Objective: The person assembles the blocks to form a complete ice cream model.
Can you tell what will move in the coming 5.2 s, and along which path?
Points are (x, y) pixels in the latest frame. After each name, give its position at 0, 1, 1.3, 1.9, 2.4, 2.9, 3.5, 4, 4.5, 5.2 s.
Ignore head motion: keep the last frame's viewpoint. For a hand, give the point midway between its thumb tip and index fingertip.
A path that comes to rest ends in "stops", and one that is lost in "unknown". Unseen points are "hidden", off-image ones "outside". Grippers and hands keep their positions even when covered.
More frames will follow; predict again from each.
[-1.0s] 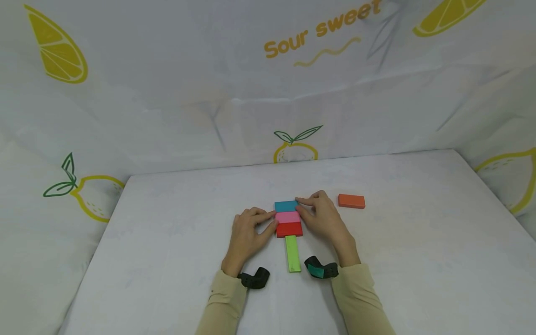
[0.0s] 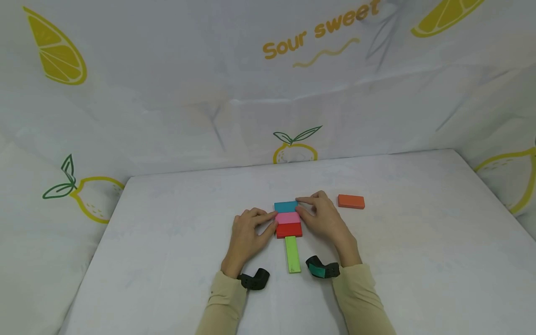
orange rectangular block: (351, 201) (351, 201) (351, 201) (351, 201) (351, 201) (351, 201) (349, 200) (346, 200) (333, 198) (316, 198)
right hand: (303, 206) (333, 196) (349, 195) (359, 198) (360, 202) (360, 203) (358, 203) (353, 201) (342, 200) (325, 199)

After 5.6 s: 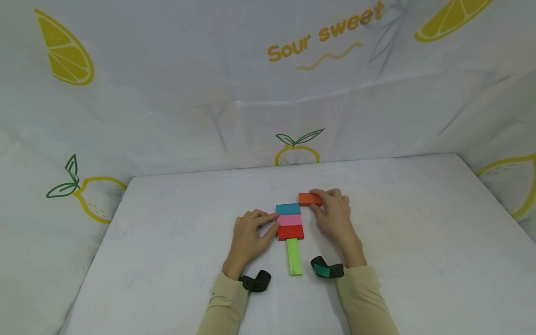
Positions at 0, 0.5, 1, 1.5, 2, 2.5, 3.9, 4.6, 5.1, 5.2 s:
orange rectangular block: (311, 199) (309, 196) (308, 197) (307, 199) (306, 199) (304, 199) (293, 198) stops
right hand: (319, 200) (318, 196) (316, 198) (315, 199) (314, 200) (318, 197) (311, 197) stops

